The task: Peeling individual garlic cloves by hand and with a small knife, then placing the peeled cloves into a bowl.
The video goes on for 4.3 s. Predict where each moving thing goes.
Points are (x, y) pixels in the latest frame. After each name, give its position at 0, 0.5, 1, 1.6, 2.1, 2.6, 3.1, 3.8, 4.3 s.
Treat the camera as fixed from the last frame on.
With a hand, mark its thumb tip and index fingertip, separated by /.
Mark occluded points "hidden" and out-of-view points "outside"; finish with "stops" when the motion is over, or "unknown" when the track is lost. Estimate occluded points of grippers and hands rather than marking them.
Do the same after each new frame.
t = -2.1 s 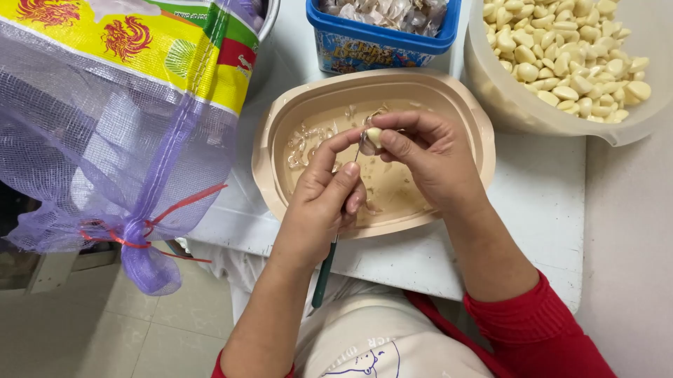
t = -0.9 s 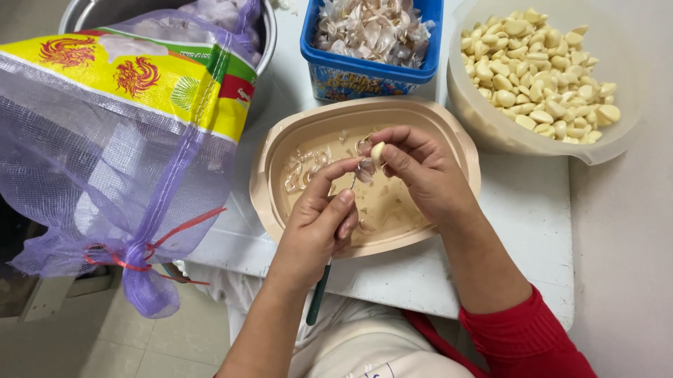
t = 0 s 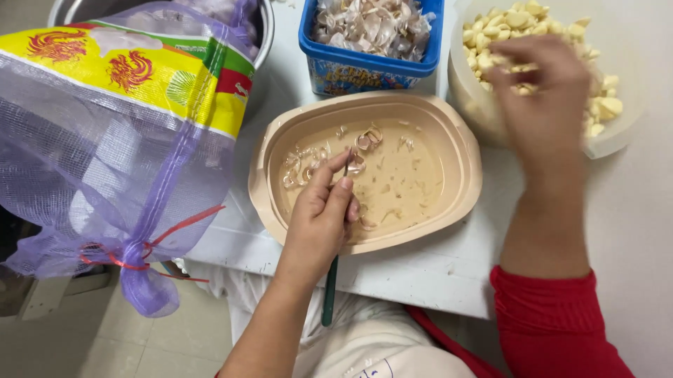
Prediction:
small green-handled knife: (338, 237) (339, 240) (336, 237) (335, 254) (332, 235) (343, 242) (344, 235) (340, 234) (335, 238)
slim garlic clove: hidden hidden (374, 177) (362, 192) (352, 187) (373, 163) (373, 169) (365, 168) (363, 168)
left hand: (348, 181)/(351, 152) (350, 185)/(355, 153) (370, 187)/(354, 158) (367, 197)/(359, 190) (354, 191)/(357, 176) (356, 191)/(365, 158) (364, 192)/(368, 165) (355, 189)/(357, 168) (344, 185)/(350, 171)
right hand: (492, 67)/(490, 49) (364, 177)/(362, 154) (378, 174)/(373, 164) (368, 200)/(363, 182) (386, 156)/(384, 135) (379, 165)/(376, 149) (374, 170)/(372, 156) (361, 174)/(368, 161) (370, 161)/(366, 151)

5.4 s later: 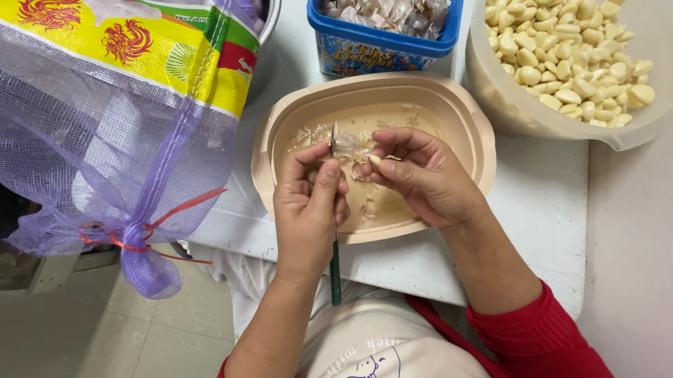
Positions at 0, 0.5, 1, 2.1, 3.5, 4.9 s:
small green-handled knife: (335, 214) (345, 228) (346, 228) (344, 230) stops
slim garlic clove: (374, 161) (376, 147) (377, 144) (378, 150) (386, 152) (380, 150)
left hand: (330, 163)/(330, 147) (366, 179)/(369, 146) (367, 180)/(376, 148) (362, 175)/(372, 143) (358, 178)/(370, 149) (360, 179)/(371, 141)
right hand: (381, 166)/(374, 138) (382, 156)/(387, 132) (385, 156)/(391, 131) (377, 161)/(384, 137) (390, 151)/(389, 132) (381, 158)/(385, 137)

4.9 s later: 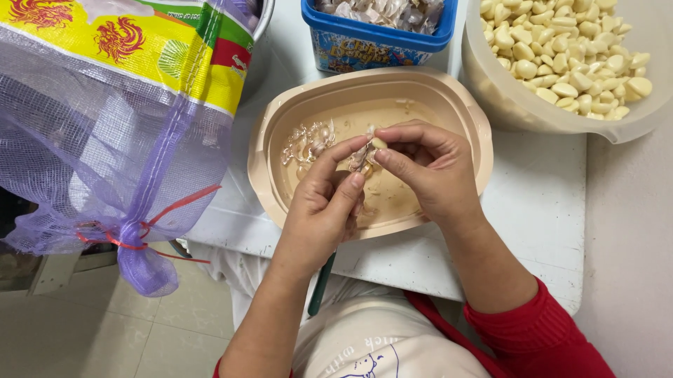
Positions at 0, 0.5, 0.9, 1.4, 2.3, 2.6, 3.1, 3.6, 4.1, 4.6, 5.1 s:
small green-handled knife: (340, 228) (336, 231) (338, 233) (334, 222) (322, 210) (318, 215) (316, 215) (326, 216) stops
slim garlic clove: (376, 145) (375, 142) (380, 139) (536, 40) hidden hidden hidden hidden hidden hidden hidden
pinkish-skinned garlic clove: hidden hidden hidden hidden hidden hidden (354, 156) (349, 170) (347, 169) (352, 167) (354, 167)
left hand: (356, 174)/(366, 136) (353, 173)/(365, 140) (360, 179)/(374, 147) (344, 162)/(345, 123) (344, 181)/(323, 143) (350, 189)/(336, 175) (360, 166)/(349, 146) (350, 174)/(348, 167) (351, 172)/(346, 164) (363, 173)/(349, 165) (364, 171)/(349, 163)
right hand: (377, 153)/(381, 132) (383, 145)/(382, 130) (390, 142)/(385, 126) (534, 47)/(554, 35) (379, 180)/(372, 164) (371, 170)/(365, 158) (367, 156)/(364, 139) (353, 168)/(353, 159) (358, 164)/(360, 158) (363, 153)/(356, 149) (365, 147)/(355, 148)

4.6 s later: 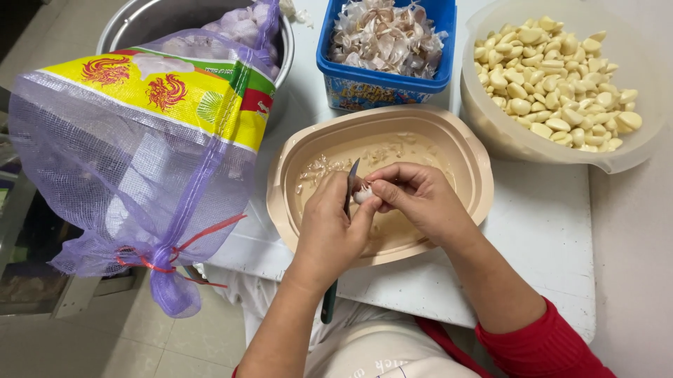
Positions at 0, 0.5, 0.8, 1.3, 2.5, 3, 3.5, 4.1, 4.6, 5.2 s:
small green-handled knife: (339, 240) (341, 239) (343, 238) (335, 235) (356, 233) (358, 238) (368, 235) (365, 228) (358, 240) (345, 226)
pinkish-skinned garlic clove: (364, 194) (365, 195) (366, 196) (383, 173) (385, 176) (384, 169) (390, 165) (386, 166) (387, 174) (383, 176)
left hand: (374, 200)/(361, 193) (375, 198)/(361, 191) (375, 198)/(360, 188) (363, 193)/(353, 180) (378, 201)/(366, 164) (377, 199)/(376, 166) (382, 191)/(381, 163) (377, 180)/(378, 164) (377, 188)/(380, 173) (354, 174)/(355, 160)
right hand: (374, 182)/(367, 178) (375, 177)/(366, 177) (376, 177)/(366, 179) (399, 162)/(390, 157) (386, 174)/(381, 153) (386, 169)/(378, 153) (390, 166)/(387, 145) (391, 161)/(385, 143) (392, 166)/(391, 153) (395, 175)/(389, 160)

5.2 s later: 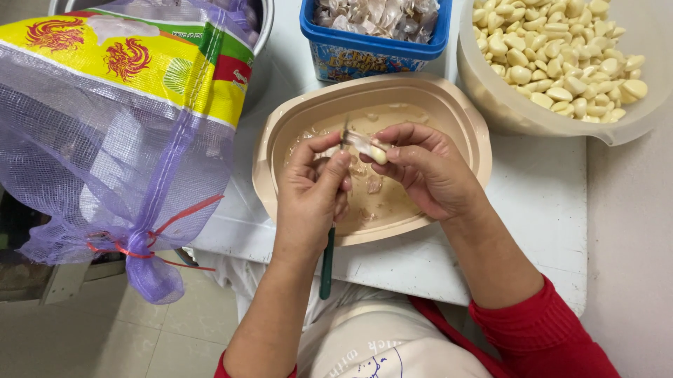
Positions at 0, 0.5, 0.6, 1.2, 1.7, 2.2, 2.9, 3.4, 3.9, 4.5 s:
small green-handled knife: (334, 208) (334, 210) (336, 211) (344, 216) (343, 217) (340, 218) (341, 220) (338, 219) (337, 221) (343, 220)
pinkish-skinned garlic clove: (374, 153) (379, 138) (379, 138) (381, 135) (386, 136) (383, 140) (379, 140) (386, 135) (376, 139) (376, 134)
left hand: (343, 152)/(344, 136) (341, 155)/(348, 138) (350, 161)/(348, 133) (373, 176)/(374, 130) (365, 171)/(374, 134) (361, 169)/(372, 137) (362, 169)/(368, 138) (352, 164)/(359, 135) (356, 168)/(363, 137) (365, 175)/(369, 132)
right hand: (387, 152)/(380, 136) (390, 145)/(383, 119) (387, 146)/(382, 120) (383, 146)/(385, 119) (384, 145)/(389, 121) (380, 152)/(383, 118) (377, 148)/(381, 124) (397, 131)/(381, 118) (390, 142)/(377, 126) (382, 139)/(377, 118)

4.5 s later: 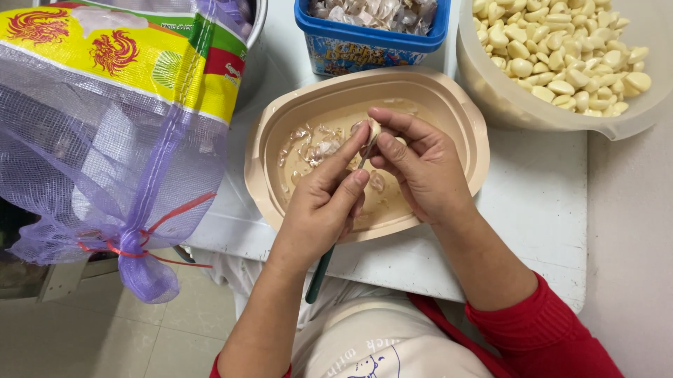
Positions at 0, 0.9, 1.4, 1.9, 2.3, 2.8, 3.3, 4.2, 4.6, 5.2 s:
pinkish-skinned garlic clove: (373, 129) (373, 133) (377, 135) (368, 138) (372, 139) (373, 137) (373, 135) (379, 133) (378, 134) (386, 124)
left hand: (362, 171)/(366, 127) (355, 165)/(364, 127) (362, 166)/(371, 132) (358, 169)/(354, 118) (353, 164)/(361, 129) (351, 165)/(361, 131) (356, 167)/(364, 129) (354, 166)/(366, 132) (364, 176)/(380, 144) (371, 184)/(391, 152)
right hand: (380, 135)/(374, 112) (380, 136)/(373, 114) (375, 144)/(377, 118) (371, 143)/(372, 119) (379, 136)/(374, 122) (380, 139)/(374, 113) (374, 140)/(371, 118) (386, 135)/(380, 120) (389, 130)/(377, 119) (401, 122)/(388, 113)

